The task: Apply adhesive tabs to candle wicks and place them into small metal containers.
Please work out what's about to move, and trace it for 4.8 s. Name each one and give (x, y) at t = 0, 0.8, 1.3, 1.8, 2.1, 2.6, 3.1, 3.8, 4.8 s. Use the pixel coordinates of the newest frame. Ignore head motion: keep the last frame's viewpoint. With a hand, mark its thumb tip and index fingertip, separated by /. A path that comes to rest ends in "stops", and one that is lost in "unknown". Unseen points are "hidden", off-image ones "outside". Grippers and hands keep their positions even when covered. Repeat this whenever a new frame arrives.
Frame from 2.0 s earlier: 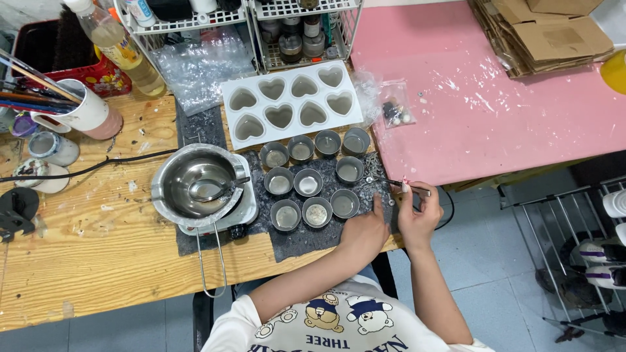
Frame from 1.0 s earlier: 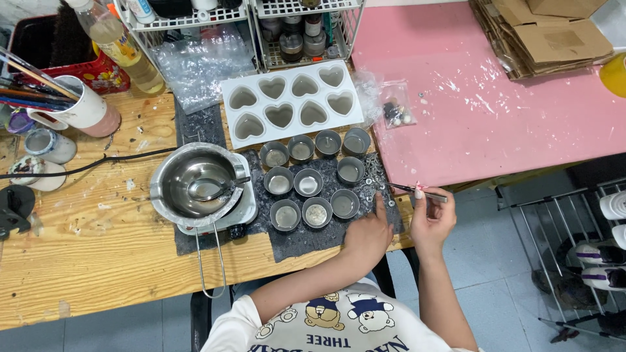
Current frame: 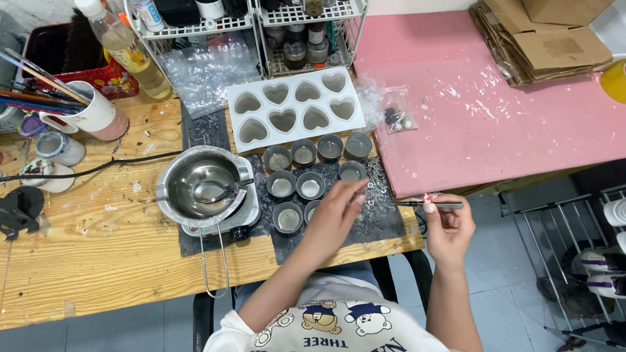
metal tweezers: (428, 203) (415, 208) (461, 223) (410, 240) (405, 233) (403, 239) (404, 236) (415, 229) (410, 231)
candle wick with metal tab: hidden (367, 219) (352, 205) (353, 203) (351, 207) (347, 211) (348, 208) (355, 203) (354, 210)
left hand: (363, 198)/(367, 182) (364, 220)/(362, 214) (343, 204)/(351, 199) (341, 205)/(351, 200) (341, 210)/(351, 202) (338, 210)/(350, 207) (335, 205)/(344, 203) (344, 211)/(345, 196) (344, 215)/(350, 205)
right hand: (429, 205)/(437, 199) (416, 210)/(422, 201) (474, 227)/(471, 221) (410, 242)/(429, 234) (403, 236)/(427, 229) (403, 243)/(427, 239) (402, 236)/(426, 235) (405, 228)/(429, 224) (408, 233)/(429, 225)

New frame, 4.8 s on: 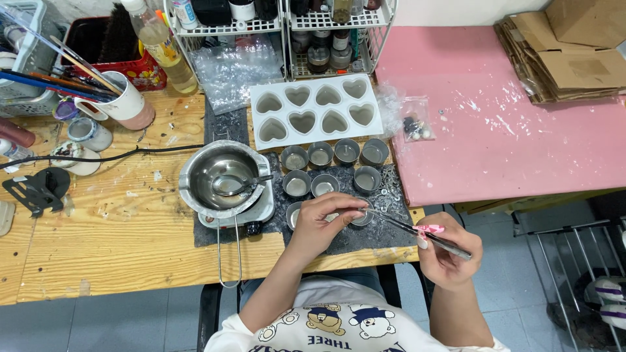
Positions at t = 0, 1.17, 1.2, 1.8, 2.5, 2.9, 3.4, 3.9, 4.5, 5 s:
metal tweezers: (423, 234) (424, 237) (424, 237) (424, 239) (423, 237) (422, 237) (420, 232) (428, 204) (350, 193) (343, 194)
candle wick with metal tab: (367, 209) (370, 212) (370, 212) (371, 212) (370, 211) (371, 209) (366, 207) (388, 187) (323, 190) (321, 190)
left hand: (357, 214)/(363, 205) (355, 216)/(365, 208) (355, 216)/(365, 208) (358, 216)/(366, 209) (356, 215)/(364, 207) (359, 215)/(364, 204) (362, 218)/(365, 199) (320, 197)/(319, 178) (318, 220)/(314, 198) (318, 218)/(315, 196)
right hand: (419, 236)/(442, 229) (420, 238)/(440, 228) (420, 238)/(440, 228) (419, 239)/(439, 230) (417, 237)/(439, 229) (418, 235)/(434, 227) (416, 232)/(429, 223) (423, 204)/(439, 195) (347, 196)/(345, 184) (339, 198)/(336, 186)

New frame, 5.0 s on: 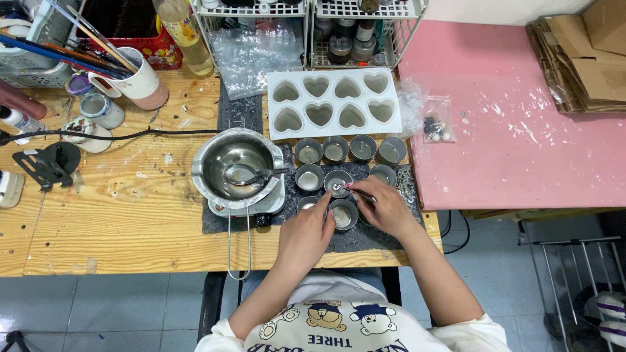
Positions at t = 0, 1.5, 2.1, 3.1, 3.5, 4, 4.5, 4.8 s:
metal tweezers: (359, 193) (358, 197) (358, 197) (359, 197) (372, 198) (454, 198) (435, 205) (443, 206)
left hand: (332, 215)/(329, 192) (335, 207)/(336, 182) stops
right hand: (354, 196)/(353, 184) (354, 199)/(351, 187) (354, 200)/(350, 188) (353, 200)/(351, 188) (366, 200)/(368, 186) (453, 198)/(470, 190) (427, 206)/(435, 194) (438, 204)/(450, 192)

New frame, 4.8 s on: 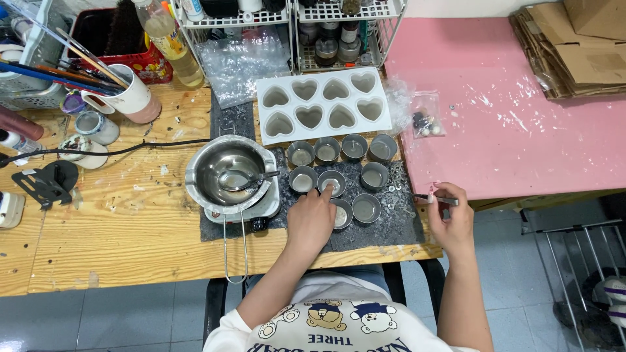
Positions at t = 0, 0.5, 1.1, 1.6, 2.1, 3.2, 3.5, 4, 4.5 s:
metal tweezers: (436, 198) (441, 199) (441, 199) (443, 199) (443, 202) (436, 200) (431, 203) (428, 212) (429, 228)
candle wick with metal tab: hidden hidden hidden hidden hidden (394, 190) (381, 203) (377, 209) (378, 214)
left hand: (331, 205)/(329, 184) (332, 205)/(329, 185) (331, 205)/(330, 185) (329, 204)/(326, 180) (331, 203)/(330, 180) (335, 201)/(332, 174) (376, 220)/(381, 189) (370, 217)/(376, 208) (375, 223)/(377, 213)
right hand: (431, 197)/(442, 185) (438, 198)/(451, 186) (435, 197)/(447, 186) (437, 197)/(450, 187) (434, 198)/(451, 187) (430, 197)/(447, 186) (431, 199)/(445, 187) (432, 209)/(446, 197) (429, 227)/(445, 221)

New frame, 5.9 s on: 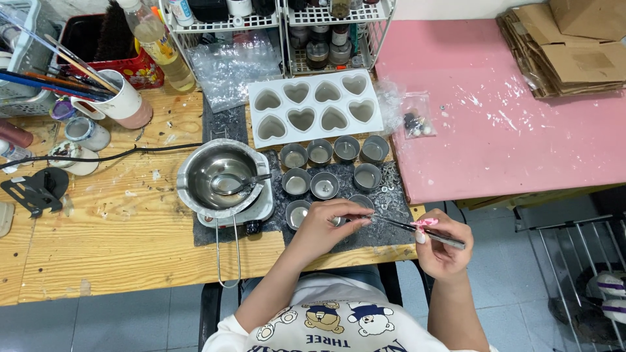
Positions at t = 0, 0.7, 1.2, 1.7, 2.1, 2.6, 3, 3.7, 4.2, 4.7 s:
metal tweezers: (420, 231) (421, 231) (422, 229) (422, 229) (421, 228) (422, 227) (418, 228) (426, 187) (391, 153) (389, 150)
candle wick with metal tab: (371, 216) (373, 216) (373, 216) (373, 216) (373, 215) (373, 214) (371, 214) (396, 173) (373, 149) (374, 146)
left hand: (366, 224)/(372, 212) (365, 225)/(371, 212) (365, 225)/(372, 213) (365, 225)/(372, 212) (364, 225)/(371, 212) (364, 224)/(372, 211) (365, 223)/(370, 208) (361, 193)/(355, 170) (362, 175)/(361, 152) (360, 166)/(362, 146)
right hand: (417, 231)/(435, 222) (417, 229)/(434, 221) (417, 227)/(435, 219) (418, 228)/(435, 218) (419, 227)/(436, 217) (419, 227)/(436, 217) (414, 228)/(429, 219) (421, 188)/(431, 178) (390, 155)/(392, 141) (385, 154)/(388, 139)

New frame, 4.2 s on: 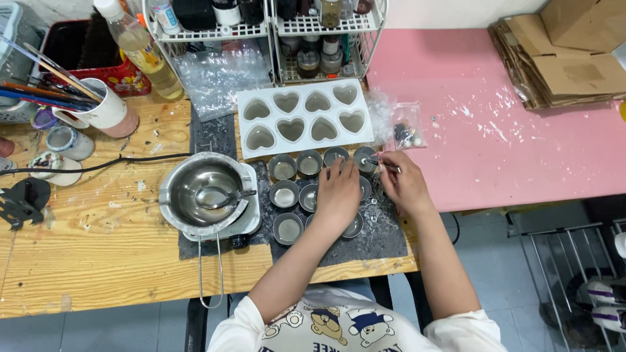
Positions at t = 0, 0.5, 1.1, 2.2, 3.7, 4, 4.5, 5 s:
metal tweezers: (383, 165) (381, 163) (381, 163) (382, 162) (419, 210) (423, 213) (425, 216) (416, 216)
left hand: (354, 188)/(353, 164) (352, 178)/(354, 157) (359, 170)/(366, 158) (358, 169)/(364, 158) (355, 171)/(364, 159) stops
right hand: (382, 168)/(384, 154) (377, 166)/(380, 151) (378, 167)/(379, 152) (378, 168)/(380, 151) (412, 211)/(422, 196) (415, 212)/(426, 199) (417, 217)/(428, 203) (409, 216)/(419, 203)

